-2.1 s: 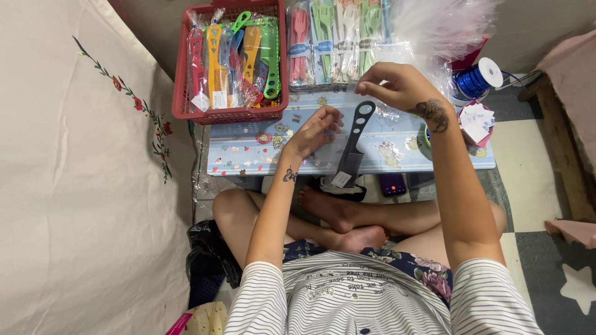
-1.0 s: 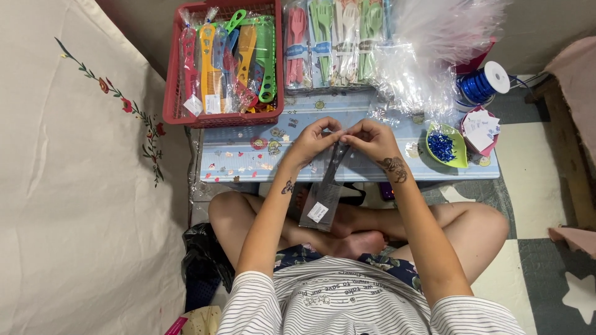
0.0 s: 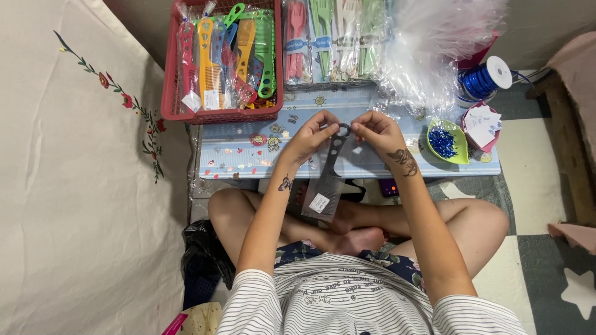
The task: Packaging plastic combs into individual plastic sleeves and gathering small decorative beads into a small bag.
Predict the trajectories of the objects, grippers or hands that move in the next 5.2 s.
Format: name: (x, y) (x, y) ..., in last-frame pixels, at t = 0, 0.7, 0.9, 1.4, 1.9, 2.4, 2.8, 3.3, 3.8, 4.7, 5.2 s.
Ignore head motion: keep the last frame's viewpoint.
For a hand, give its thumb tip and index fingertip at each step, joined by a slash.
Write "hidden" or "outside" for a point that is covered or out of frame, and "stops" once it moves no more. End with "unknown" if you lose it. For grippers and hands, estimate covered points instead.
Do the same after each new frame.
black comb in clear sleeve: (329, 177) (324, 181) (323, 181) (333, 186) (322, 185) (317, 182) (324, 185) (317, 183) (328, 182) stops
left hand: (337, 126)/(339, 122) (342, 132)/(340, 132) (343, 134)/(337, 133) (338, 131)/(344, 136) (344, 131)/(357, 130) (344, 133)/(352, 137) (347, 133)/(352, 141) (350, 131)/(349, 142) (352, 131)/(362, 137) (355, 140)/(351, 145) (351, 136)/(345, 144)
right hand: (352, 126)/(354, 125) (350, 133)/(349, 129) (348, 132)/(349, 129) (349, 131)/(348, 125) (352, 134)/(350, 129) (349, 136)/(342, 123) (348, 127)/(344, 125) (354, 131)/(346, 126) (359, 128)/(358, 126) (433, 115)/(436, 107) (449, 147)/(452, 139)

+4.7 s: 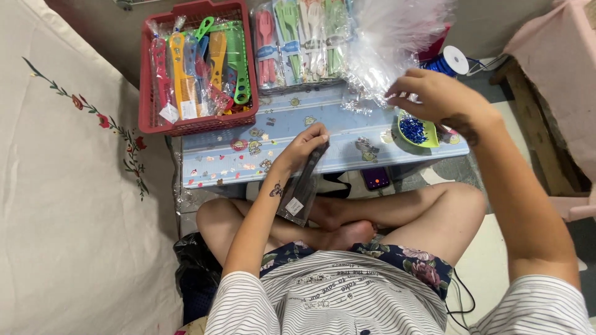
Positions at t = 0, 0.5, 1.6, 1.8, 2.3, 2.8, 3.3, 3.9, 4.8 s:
blue twist tie: hidden hidden hidden (425, 122) (354, 139) (335, 140) stops
right hand: (395, 104)/(398, 96) (420, 133)/(422, 126) (426, 127)/(432, 129) (430, 123)/(432, 124) (360, 141)/(361, 145) (341, 139)/(341, 145) (339, 141)/(337, 129) (339, 141)/(338, 133) (340, 144)/(340, 139)

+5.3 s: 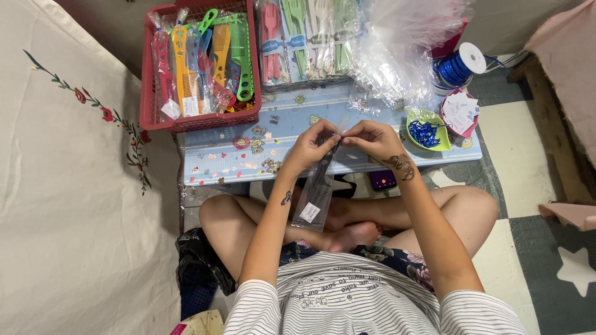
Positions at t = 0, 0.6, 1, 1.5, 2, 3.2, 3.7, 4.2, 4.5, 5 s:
left hand: (337, 139)/(334, 134) (335, 140)/(330, 139) (334, 141)/(334, 138) (332, 133)/(333, 127) (339, 131)/(345, 135) stops
right hand: (349, 140)/(347, 135) (346, 142)/(347, 137) (344, 141)/(337, 120) (348, 136)/(346, 131) (352, 135)/(350, 130) (348, 135)/(345, 125) (351, 134)/(354, 134) (354, 136)/(354, 133) (357, 133)/(361, 137) (361, 125)/(356, 129)

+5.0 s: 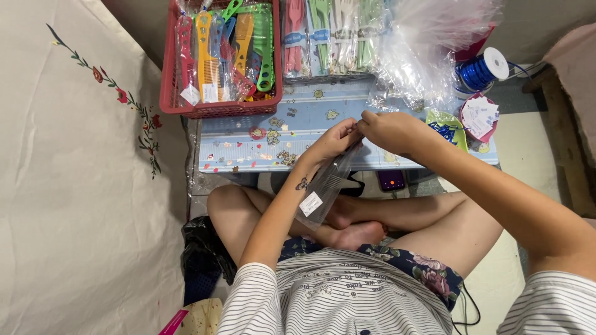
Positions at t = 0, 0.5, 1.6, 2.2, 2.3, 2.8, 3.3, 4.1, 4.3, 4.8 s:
black comb in clear sleeve: (327, 184) (323, 191) (281, 180) (341, 155) (342, 154) (349, 154) (358, 156) (368, 152) (365, 154) (364, 156)
left hand: (363, 131)/(359, 137) (366, 150)/(363, 151) (363, 156)/(373, 151) (349, 110)/(350, 103) (351, 111)/(354, 104) (342, 96)/(346, 98) (342, 98)/(344, 98) (345, 99)/(340, 98) (346, 98)/(341, 98) (347, 100)/(346, 99)
right hand: (378, 125)/(373, 128) (373, 147)/(376, 143) (381, 157)/(380, 167) (360, 90)/(362, 97) (356, 95)/(359, 92) (350, 99)/(352, 96) (348, 100)/(349, 99) (349, 102)/(352, 101) (358, 93)/(353, 98) (347, 105)/(350, 97)

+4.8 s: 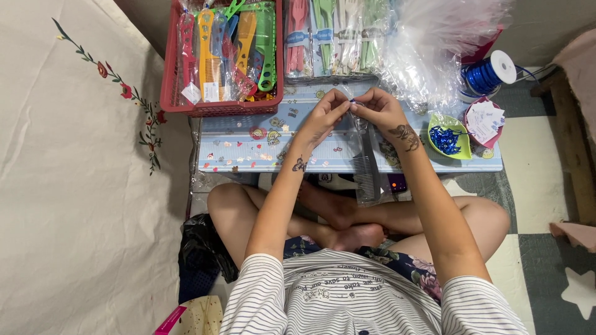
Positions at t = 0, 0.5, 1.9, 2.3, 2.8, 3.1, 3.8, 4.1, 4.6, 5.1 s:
black comb in clear sleeve: (366, 160) (376, 159) (384, 158) (377, 159) (370, 146) (305, 107) (200, 31) (196, 25) (193, 52) (193, 52)
blue twist tie: (352, 102) (352, 104) (355, 104) (350, 106) (362, 91) (275, 42) hidden hidden hidden hidden
left hand: (350, 103)/(350, 102) (344, 102)/(347, 101) (352, 111)/(354, 101) (348, 103)/(343, 107) (371, 150)/(370, 132) (302, 107)/(308, 88) (214, 61)/(191, 43) (234, 67)/(216, 42) (244, 67)/(233, 46) (235, 88)/(242, 62)
right hand: (350, 108)/(354, 100) (358, 104)/(356, 104) (358, 103)/(363, 97) (352, 106)/(359, 101) (368, 89)/(372, 88) (369, 91)/(362, 93) (364, 101)/(359, 102) (363, 101)/(357, 102) stops

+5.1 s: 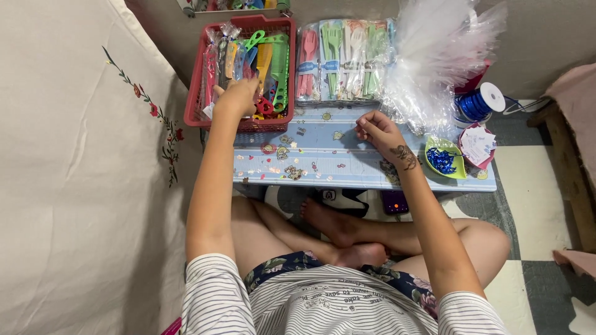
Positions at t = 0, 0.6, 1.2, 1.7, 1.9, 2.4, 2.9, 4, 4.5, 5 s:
clear plastic sleeve: (261, 79) (316, 232) (269, 240) (271, 243) (274, 243) (274, 243) (273, 245) (278, 248) (297, 187) (324, 114)
orange plastic comb: hidden hidden hidden hidden hidden hidden hidden (269, 111) (322, 102) (339, 113)
left hand: (249, 108)/(256, 86) (303, 224)/(311, 207) (254, 232)/(256, 237) (263, 237)/(262, 236) (265, 237)/(264, 235) (263, 238)/(263, 237) (263, 239)/(264, 238) (263, 240)/(265, 239) (295, 172)/(297, 176) (325, 113)/(324, 112)
right hand: (361, 119)/(359, 121) (325, 218)/(310, 184) (276, 121)/(277, 119) (271, 121)/(278, 104) (273, 122)/(279, 98) (274, 105)/(260, 94) (280, 113)/(279, 102) (286, 118)/(285, 106) (363, 87)/(365, 95) (344, 150)/(359, 149)

